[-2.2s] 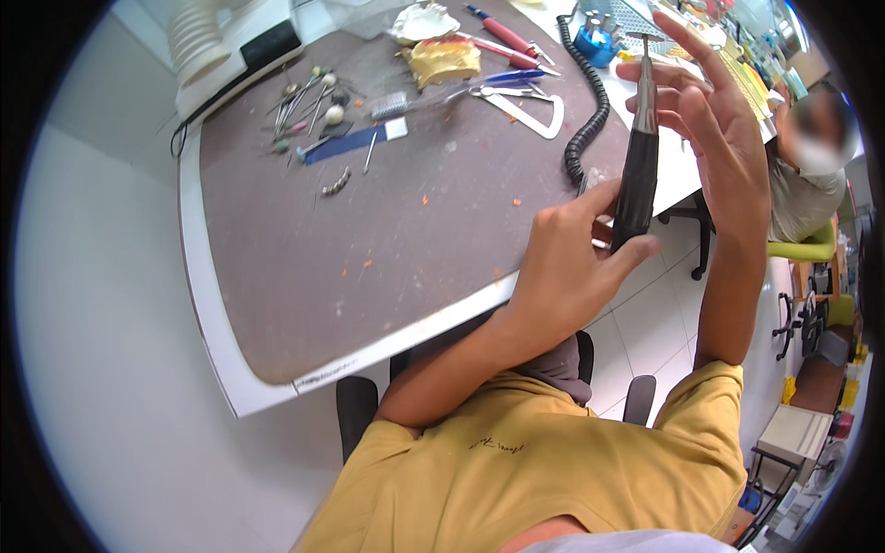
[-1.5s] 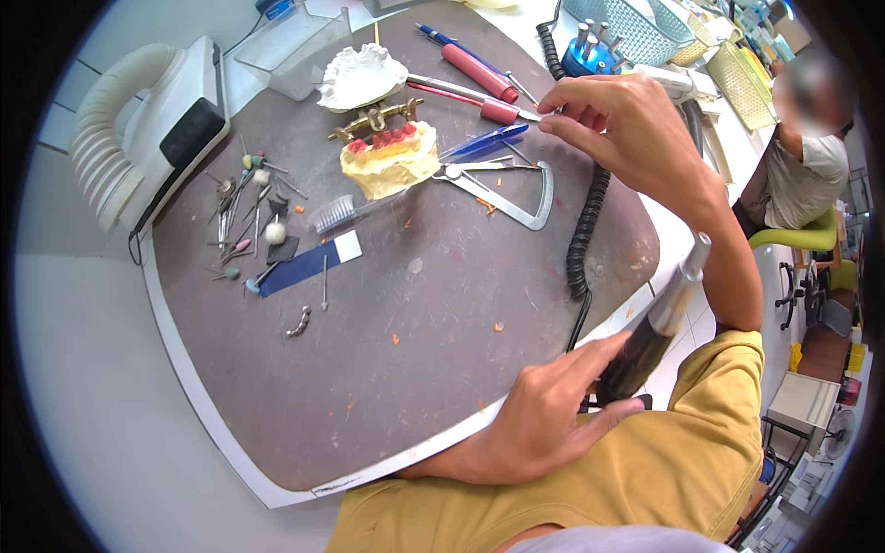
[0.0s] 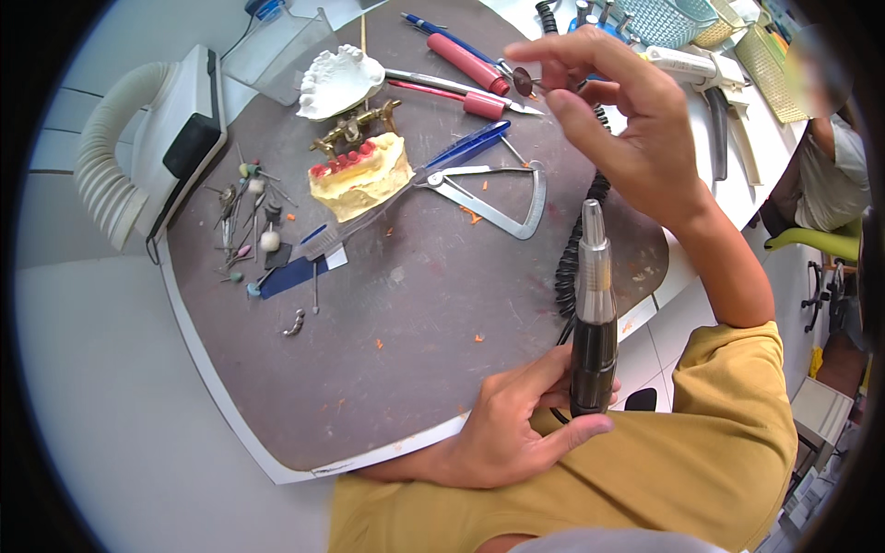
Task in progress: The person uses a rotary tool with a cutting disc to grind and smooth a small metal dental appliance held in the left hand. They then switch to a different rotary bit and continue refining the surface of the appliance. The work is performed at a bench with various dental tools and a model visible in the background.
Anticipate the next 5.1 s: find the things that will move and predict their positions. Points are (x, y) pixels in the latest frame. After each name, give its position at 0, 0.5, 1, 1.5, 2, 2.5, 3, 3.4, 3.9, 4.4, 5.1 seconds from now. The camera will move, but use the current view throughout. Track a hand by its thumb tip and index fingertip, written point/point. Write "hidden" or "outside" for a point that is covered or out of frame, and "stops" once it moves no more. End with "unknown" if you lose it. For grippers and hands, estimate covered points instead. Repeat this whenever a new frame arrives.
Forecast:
black and silver rotary handpiece: (595, 321) (595, 316) (601, 334) (633, 321) (411, 402) (401, 386) (415, 372) (475, 381) (481, 396) (471, 381) (324, 403)
slim metal bur: hidden (558, 106) (587, 109) (607, 141) (524, 177) stops
clear and blue toothbrush: (408, 187) (408, 187) (408, 187) (408, 187) (408, 187) (408, 187) (413, 202) (384, 224) stops
left hand: (605, 420)/(601, 339) (610, 420)/(603, 338) (610, 430)/(605, 346) (614, 419)/(614, 338) (495, 471)/(479, 386) (476, 467)/(460, 375) (487, 452)/(466, 368) (501, 470)/(493, 383) (489, 488)/(498, 408) (483, 482)/(496, 395) (416, 432)/(395, 346)
right hand: (553, 97)/(540, 80) (576, 125)/(531, 89) (600, 122)/(545, 72) (619, 100)/(582, 92) (539, 136)/(537, 118) (539, 130)/(538, 118) (549, 129)/(547, 121) (387, 103)/(373, 84) (296, 175)/(292, 177) (304, 160)/(307, 152) (449, 382)/(440, 344)

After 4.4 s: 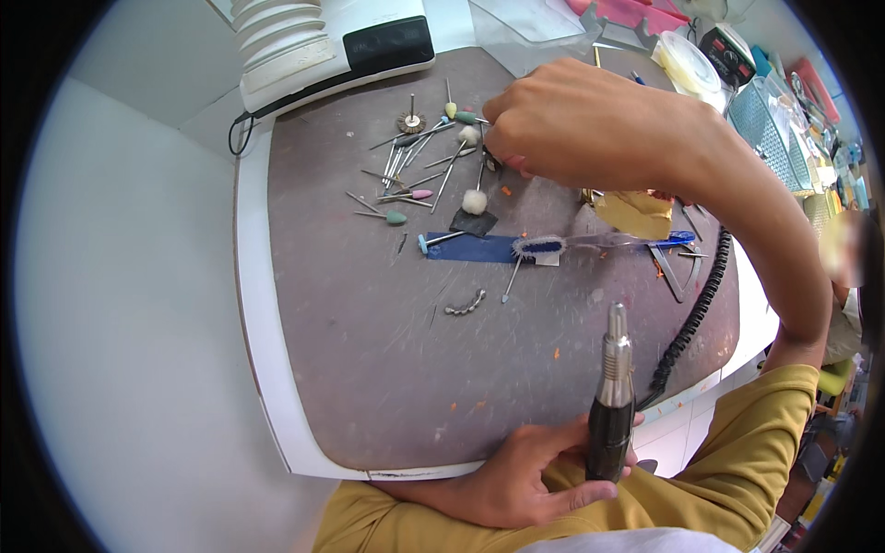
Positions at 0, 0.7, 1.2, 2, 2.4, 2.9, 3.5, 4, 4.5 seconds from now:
black and silver rotary handpiece: (613, 401) (498, 399) (519, 422) (583, 387) (585, 385) (586, 384) (600, 389) (620, 397) (590, 401)
narrow metal grinding bit: hidden (648, 391) (635, 402) (737, 328) (729, 314) (731, 326) (717, 318) (661, 302) (567, 309)
left hand: (607, 491)/(628, 416) (582, 440)/(581, 355) (581, 443)/(579, 365) (614, 446)/(604, 380) (607, 439)/(606, 387) (605, 440)/(608, 391) (618, 445)/(614, 393) (618, 473)/(637, 392) (597, 461)/(619, 399)
right hand: (531, 140)/(531, 134) (654, 392)/(651, 360) (652, 401)/(650, 358) (754, 321)/(759, 276) (764, 303)/(758, 255) (763, 309)/(756, 262) (735, 312)/(732, 268) (665, 296)/(660, 268) (585, 323)/(565, 300)

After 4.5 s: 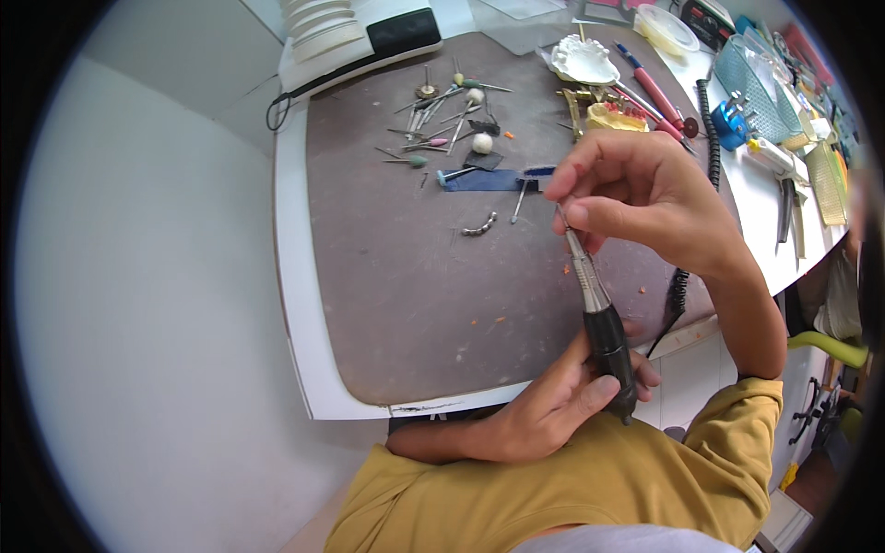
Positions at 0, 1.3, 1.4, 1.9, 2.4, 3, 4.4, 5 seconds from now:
black and silver rotary handpiece: (602, 321) (578, 323) (584, 319) (580, 335) (561, 352) (529, 319) (635, 466) (747, 366)
narrow metal grinding bit: (563, 216) (516, 212) (527, 202) (508, 212) (476, 255) (433, 250) (573, 552) (659, 358)
left hand: (616, 379)/(631, 323) (590, 373)/(606, 322) (587, 369)/(605, 315) (571, 373)/(600, 318) (570, 404)/(591, 310) (540, 365)/(549, 268) (640, 462)/(661, 438) (493, 228)/(508, 195)
right hand: (574, 211)/(555, 198) (562, 339)/(604, 311) (568, 331)/(600, 308) (564, 325)/(578, 339) (717, 411)/(667, 243) (729, 270)/(711, 239) (622, 518)/(573, 508) (703, 390)/(665, 351)

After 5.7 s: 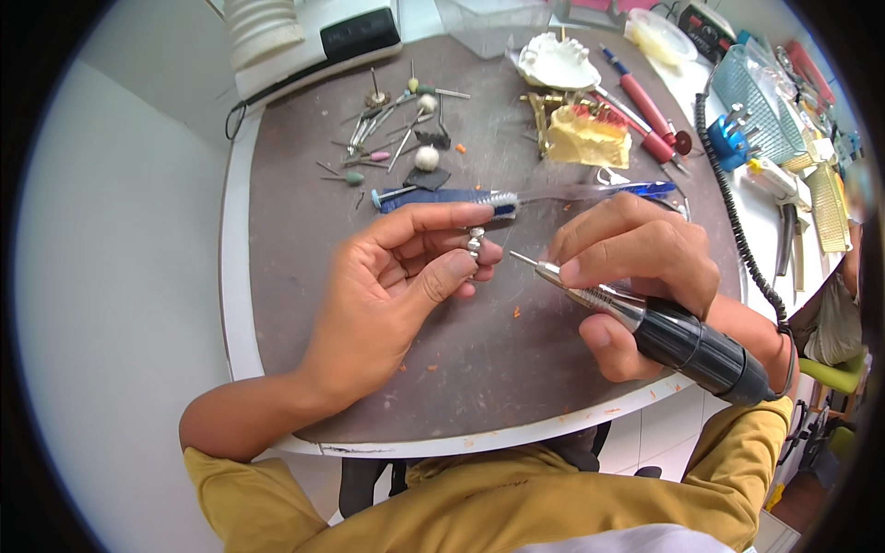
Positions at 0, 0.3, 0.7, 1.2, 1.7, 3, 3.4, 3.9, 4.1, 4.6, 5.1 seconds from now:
black and silver rotary handpiece: (657, 329) (621, 317) (608, 316) (605, 318) (602, 324) (600, 323) (600, 324) (602, 319) (602, 319) (600, 327) (600, 320)
narrow metal grinding bit: (523, 259) (480, 229) (477, 237) (474, 247) (470, 256) (469, 257) (467, 258) (468, 254) (468, 253) (470, 266) (466, 254)
small curved metal dental bridge: (474, 246) (458, 244) (459, 252) (464, 265) stops
left hand: (473, 258)/(481, 211) (453, 253)/(464, 205) (446, 258)/(464, 219) (451, 273)/(474, 242) (453, 278)/(475, 249) stops
right hand: (582, 321)/(574, 263) (531, 302)/(527, 253) (524, 288)/(543, 245) (525, 288)/(545, 259) (522, 295)/(534, 270) (522, 294)/(530, 267) (521, 292)/(528, 267) (523, 293)/(529, 269) (523, 292)/(529, 268) (519, 303)/(531, 264) (522, 292)/(528, 268)

